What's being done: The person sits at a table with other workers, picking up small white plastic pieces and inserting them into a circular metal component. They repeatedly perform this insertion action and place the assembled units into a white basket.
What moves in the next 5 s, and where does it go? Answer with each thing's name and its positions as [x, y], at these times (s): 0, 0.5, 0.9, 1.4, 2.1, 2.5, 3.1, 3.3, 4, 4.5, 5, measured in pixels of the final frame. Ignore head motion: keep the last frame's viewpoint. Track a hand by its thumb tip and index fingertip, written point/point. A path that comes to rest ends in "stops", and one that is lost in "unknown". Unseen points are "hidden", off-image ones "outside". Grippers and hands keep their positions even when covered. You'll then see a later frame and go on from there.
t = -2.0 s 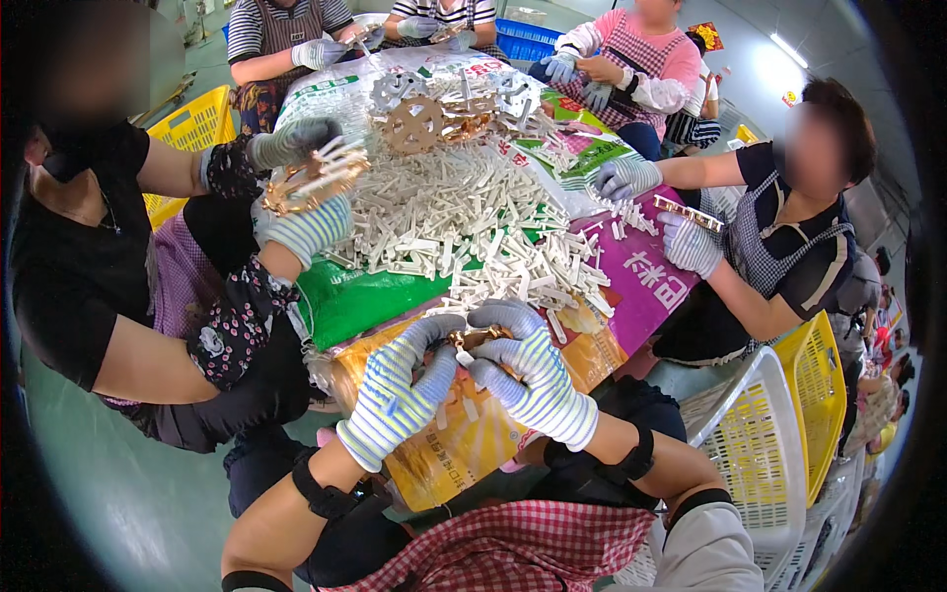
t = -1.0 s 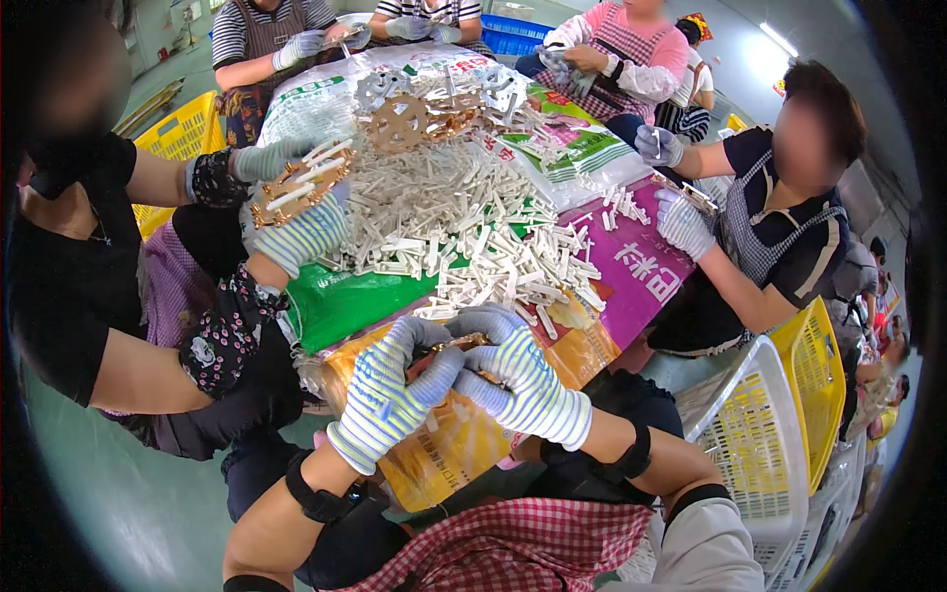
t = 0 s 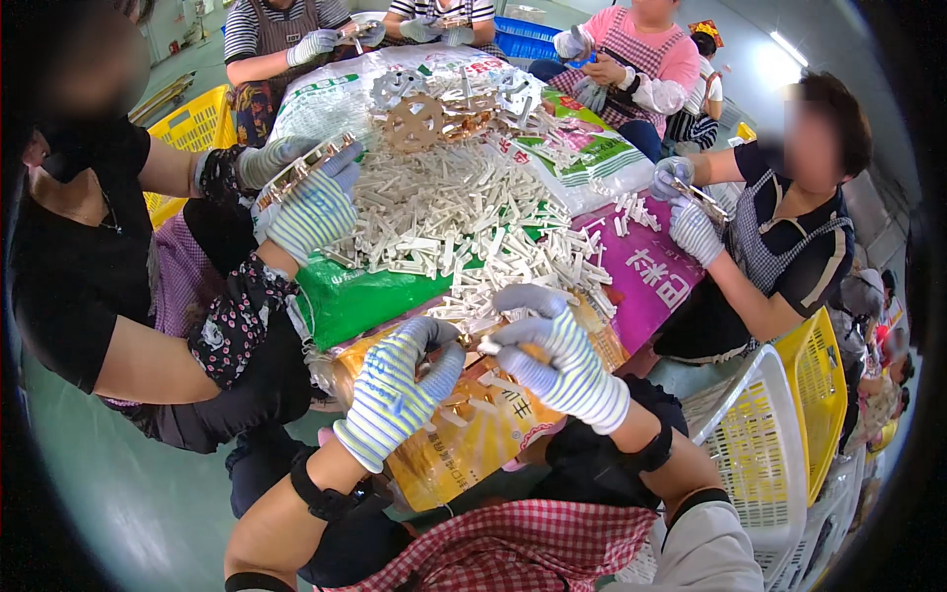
copper-colored metal disc with clips: [462, 370] [463, 361] [459, 362] [431, 351] [445, 364] [448, 355] [447, 360] [448, 377] [479, 361] [483, 369] [490, 353]
small white plastic piece: hidden hidden hidden hidden [478, 350] [464, 348] [472, 343] [475, 341] [475, 302] [489, 317] [510, 291]
left hand: [453, 356]/[453, 335] [474, 366]/[471, 335] [473, 353]/[461, 337] [388, 300]/[395, 285] [439, 345]/[454, 317] [460, 357]/[461, 323] [462, 351]/[455, 327] [450, 333]/[448, 323] [438, 345]/[438, 319] [451, 358]/[451, 327] [447, 372]/[449, 346]
right hand: [503, 353]/[502, 339] [482, 373]/[482, 357] [481, 368]/[478, 348] [482, 375]/[482, 349] [488, 358]/[485, 339] [472, 365]/[473, 348] [470, 370]/[467, 324] [485, 372]/[478, 310] [528, 333]/[507, 298] [520, 331]/[495, 296] [542, 310]/[511, 287]

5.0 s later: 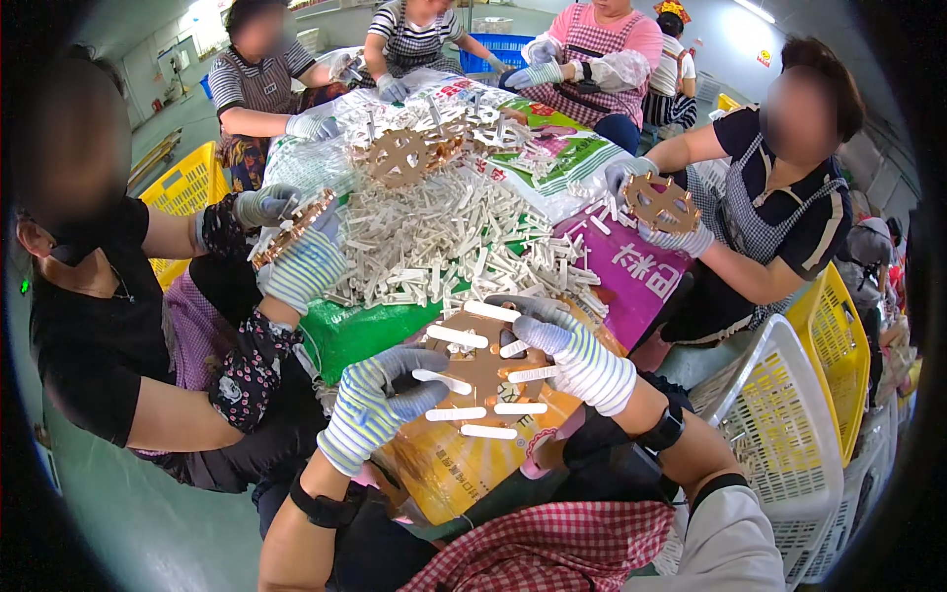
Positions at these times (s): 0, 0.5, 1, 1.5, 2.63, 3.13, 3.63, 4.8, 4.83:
copper-colored metal disc with clips: [481, 370] [471, 359] [472, 359] [475, 365] [441, 341] [776, 389] [735, 542] hidden hidden
small white plastic piece: [491, 311] [471, 296] [473, 299] [477, 306] hidden hidden hidden hidden hidden
left hand: [443, 392]/[442, 368] [424, 362]/[420, 346] [431, 367]/[430, 346] [441, 377]/[439, 354] [368, 371]/[376, 341] [392, 349]/[409, 326] [386, 380]/[401, 364] [446, 370]/[452, 370] [453, 372]/[459, 373]
right hand: [522, 324]/[495, 306] [499, 370]/[506, 283] [499, 381]/[508, 281] [505, 343]/[499, 297] [529, 334]/[482, 330] [802, 400]/[789, 390] [746, 545]/[745, 542] [707, 364]/[688, 362] [680, 355]/[662, 351]

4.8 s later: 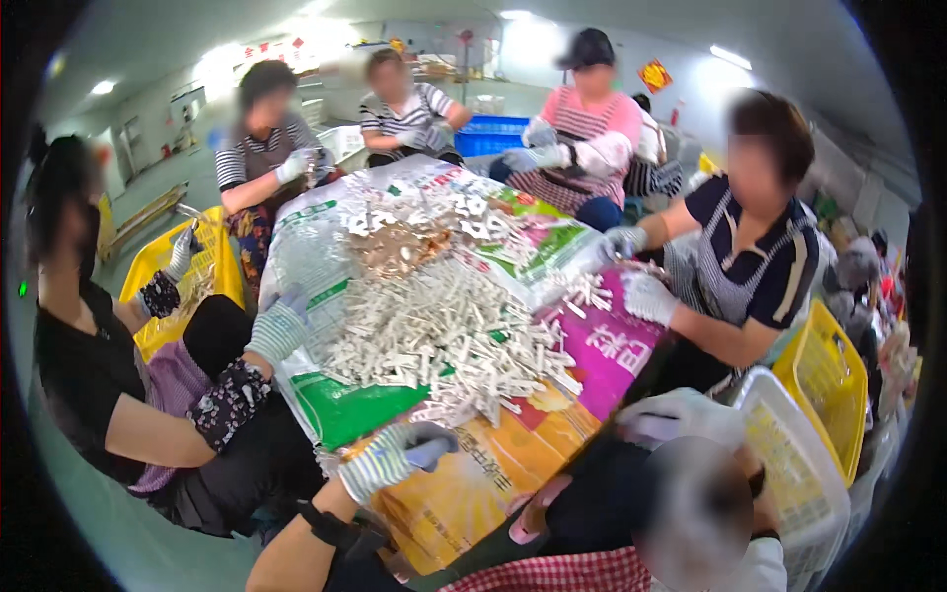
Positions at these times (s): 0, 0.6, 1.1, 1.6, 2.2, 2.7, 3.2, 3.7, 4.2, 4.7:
copper-colored metal disc with cutouts: hidden [422, 242] [404, 255] [468, 224] [510, 278] [438, 444] [432, 461] [422, 463] [429, 468] [441, 463]
copper-colored metal disc with cutouts: hidden hidden hidden [452, 224] [431, 351] stops
left hand: [441, 440]/[447, 441] [469, 480]/[478, 467] [430, 482]/[438, 467] [464, 482]/[472, 466] [459, 432]/[462, 413] [417, 415]/[419, 389] [415, 439]/[420, 419] [413, 446]/[413, 423] [426, 451]/[425, 434] [436, 452]/[443, 430]
right hand: [646, 422]/[632, 419] [452, 245]/[465, 251] [443, 233]/[437, 240] [477, 233]/[468, 230] [527, 286]/[524, 278] [463, 416]/[456, 422] [492, 407]/[479, 379] [486, 425]/[473, 407] [479, 418]/[469, 400] [461, 448]/[461, 435]

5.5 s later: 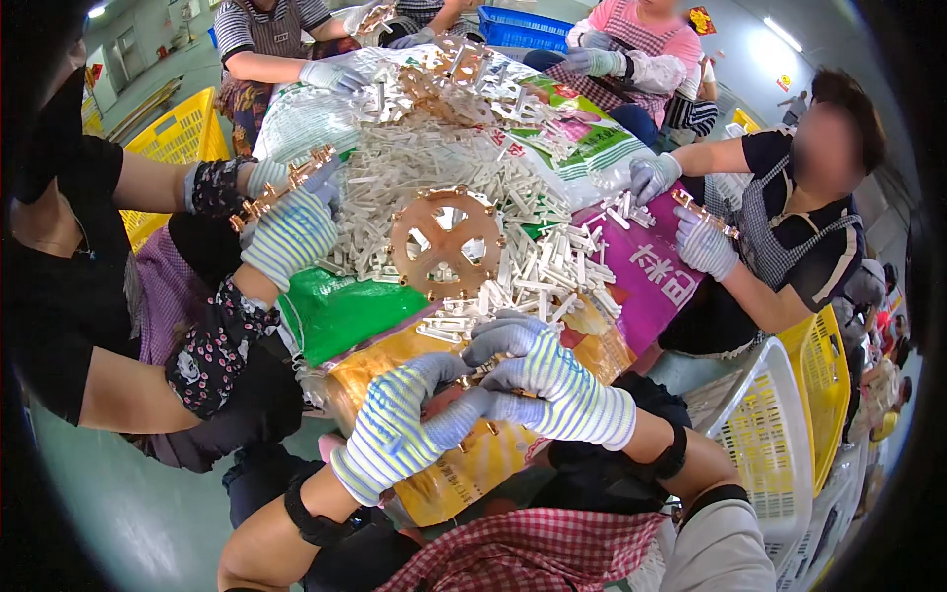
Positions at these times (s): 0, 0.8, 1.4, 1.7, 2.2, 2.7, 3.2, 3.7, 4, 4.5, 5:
copper-colored metal disc with cutouts: [471, 397] [452, 394] [454, 391] [458, 390] [449, 384] [458, 384] [476, 400] [478, 401] [486, 392] [482, 393] [475, 404]
left hand: [478, 403]/[468, 370] [429, 377]/[429, 355] [432, 375]/[434, 340] [440, 379]/[449, 341] [468, 394]/[450, 359] [476, 391]/[458, 360] [503, 415]/[479, 382] [506, 423]/[480, 386] [510, 429]/[484, 392] [502, 427]/[481, 391] [480, 401]/[471, 363]
right hand: [486, 415]/[489, 389] [528, 335]/[527, 309] [518, 333]/[514, 311] [492, 374]/[500, 361] [476, 405]/[466, 372] [474, 403]/[472, 377] [503, 421]/[493, 394] [505, 426]/[494, 404] [514, 429]/[504, 408] [504, 429]/[496, 402] [509, 383]/[504, 362]

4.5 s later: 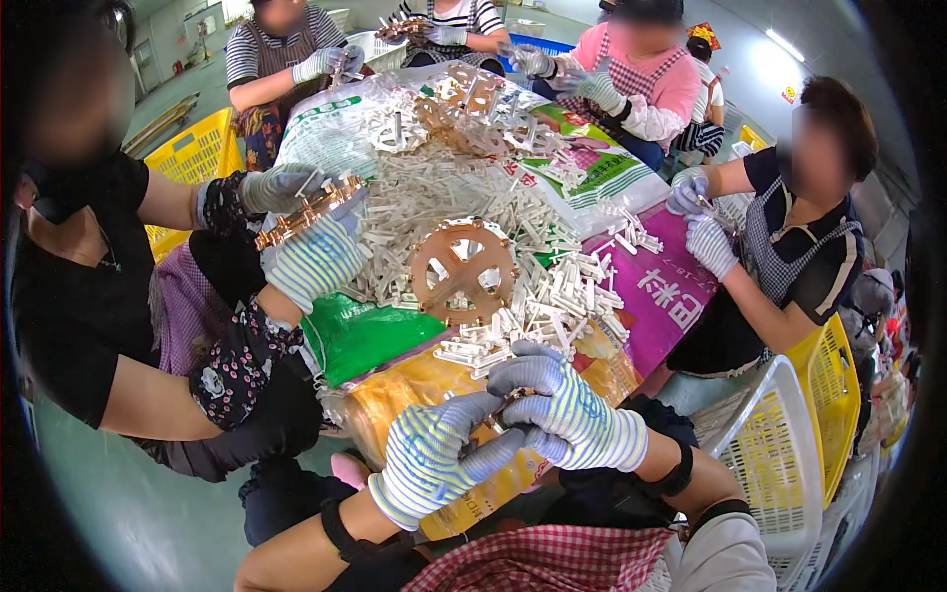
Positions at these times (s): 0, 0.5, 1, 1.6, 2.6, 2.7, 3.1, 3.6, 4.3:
copper-colored metal disc with cutouts: [496, 411] [489, 422] [460, 410] [463, 403] [482, 386] [482, 386] [487, 387] [485, 389] [473, 398]
small white plastic piece: hidden [504, 403] [468, 381] [487, 368] hidden hidden hidden hidden hidden
left hand: [515, 443]/[495, 409] [494, 419]/[486, 383] [458, 388]/[448, 358] [437, 378]/[451, 348] [467, 397]/[475, 366] [466, 396]/[474, 366] [470, 396]/[482, 364] [471, 401]/[482, 368] [457, 385]/[454, 370]
right hand: [516, 445]/[509, 419] [522, 402]/[517, 382] [522, 350]/[508, 343] [527, 337]/[518, 319] [490, 405]/[491, 386] [492, 409]/[490, 388] [494, 411]/[492, 390] [491, 412]/[492, 391] [520, 376]/[515, 352]

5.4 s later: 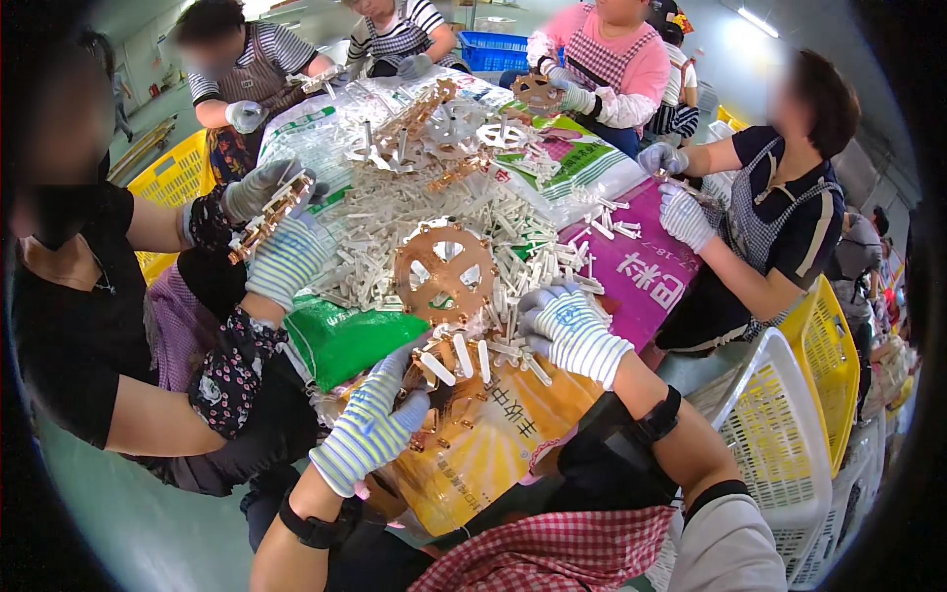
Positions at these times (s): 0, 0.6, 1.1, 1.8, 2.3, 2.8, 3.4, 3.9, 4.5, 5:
copper-colored metal disc with cutouts: [436, 392] [440, 388] [445, 385] [451, 386] [465, 374] [470, 373] [466, 379] [459, 386] [485, 337] [439, 363]
small white plastic piece: [484, 361] [490, 369] [492, 366] [496, 370] hidden hidden hidden hidden [536, 381] [410, 420]
small white plastic piece: [463, 355] [477, 358] [482, 354] [488, 358] hidden hidden hidden hidden [539, 349] [441, 412]
small white plastic piece: [438, 369] [453, 361] [461, 356] [467, 359] hidden hidden hidden hidden [532, 313] [459, 391]
small white plastic piece: hidden hidden hidden hidden [468, 392] [469, 388] [471, 394] [486, 350] [503, 296] [474, 364]
left hand: [423, 394]/[423, 341] [426, 381]/[424, 348] [424, 380]/[426, 342] [425, 378]/[429, 346] [443, 384]/[454, 350] [447, 390]/[464, 355] [460, 399]/[465, 361] [473, 391]/[461, 363] [459, 374]/[455, 348] [409, 354]/[412, 341]
right hand: [533, 338]/[529, 325] [534, 337]/[524, 322] [540, 321]/[533, 309] [521, 336]/[521, 319] [476, 405]/[476, 386] [477, 406]/[477, 382] [479, 406]/[476, 384] [483, 406]/[473, 373] [535, 311]/[521, 291] [509, 389]/[495, 379]

